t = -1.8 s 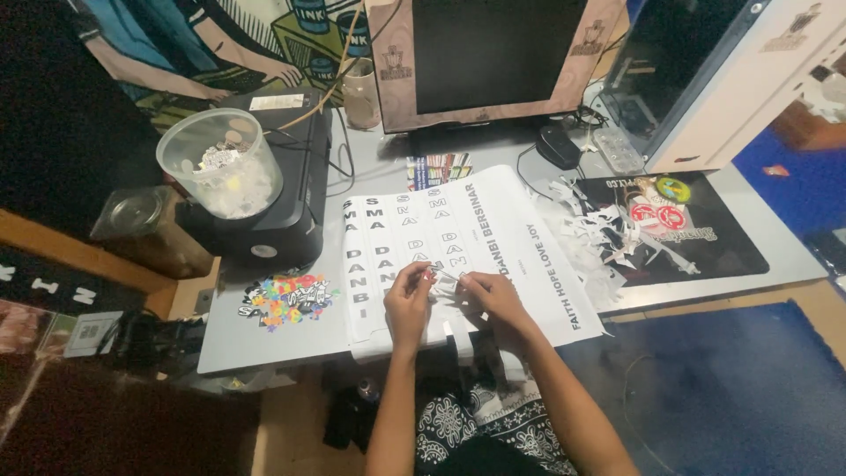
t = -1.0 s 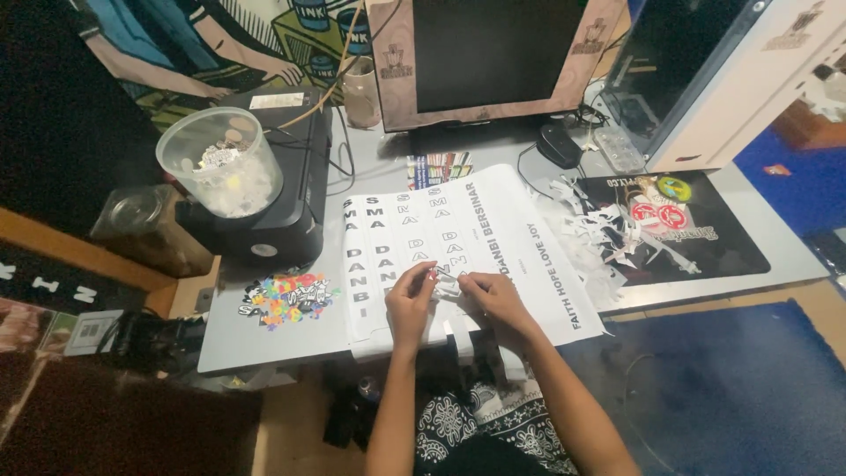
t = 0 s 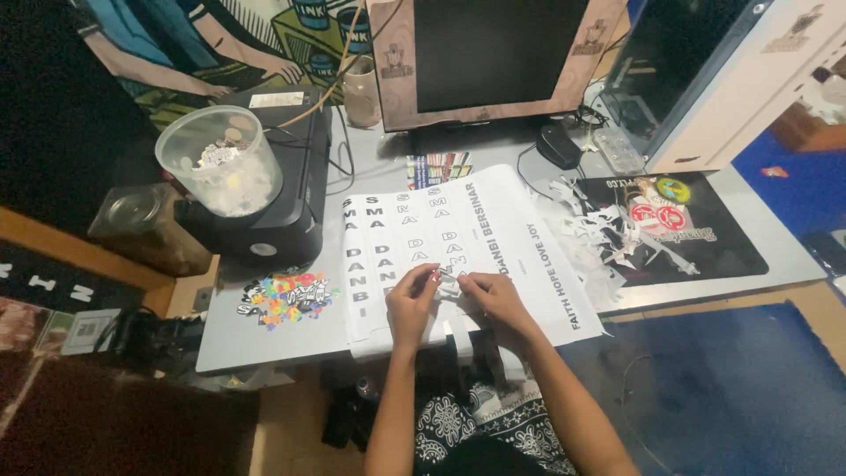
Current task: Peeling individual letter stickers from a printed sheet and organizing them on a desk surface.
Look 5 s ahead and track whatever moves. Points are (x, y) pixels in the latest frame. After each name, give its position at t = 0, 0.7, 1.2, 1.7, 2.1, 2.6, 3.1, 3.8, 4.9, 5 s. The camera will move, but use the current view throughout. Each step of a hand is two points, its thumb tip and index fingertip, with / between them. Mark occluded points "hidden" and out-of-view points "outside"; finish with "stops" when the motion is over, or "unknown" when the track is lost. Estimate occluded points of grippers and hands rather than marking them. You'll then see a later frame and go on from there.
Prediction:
slim metal craft tool: (453, 276) (459, 268) (463, 264) (472, 273) (474, 276) (476, 271) (496, 254) (484, 272) (465, 272) (465, 271)
small black-and-white letter sticker: (439, 271) (437, 265) (430, 261) (444, 284) (318, 290) (312, 290) hidden hidden hidden hidden
left hand: (438, 274)/(438, 265) (435, 274)/(429, 266) (428, 273)/(424, 268) (443, 285)/(444, 283) (315, 290)/(311, 287) (312, 289)/(299, 283) (470, 283)/(447, 276) (469, 284)/(457, 279) (452, 273)/(440, 274) (455, 274)/(441, 273)
right hand: (458, 277)/(466, 300) (459, 272)/(460, 295) (463, 270)/(461, 284) (448, 287)/(462, 291) (454, 278)/(461, 290) (459, 273)/(463, 288) (486, 258)/(486, 277) (464, 271)/(464, 275) (464, 270)/(464, 296) (464, 272)/(465, 297)

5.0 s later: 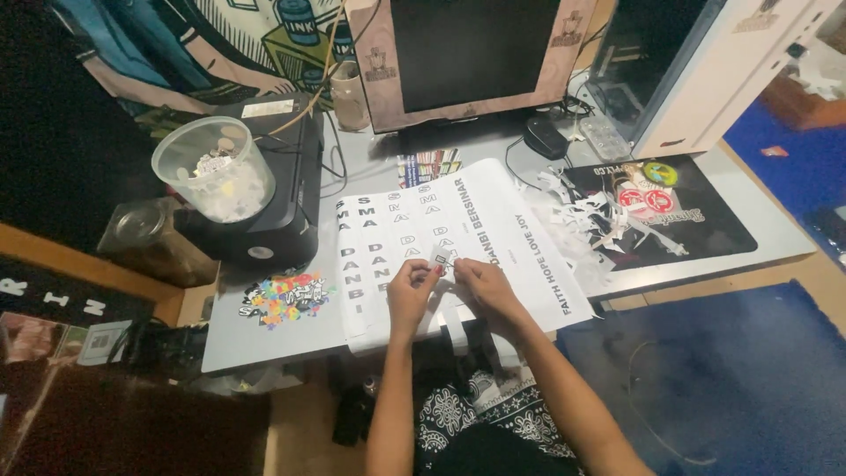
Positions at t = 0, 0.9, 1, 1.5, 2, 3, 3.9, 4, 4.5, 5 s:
left hand: (444, 265)/(431, 265) (445, 269)/(437, 266) (446, 269)/(436, 266) (447, 269)/(437, 266) (448, 269)/(437, 265) (430, 260)/(426, 258) stops

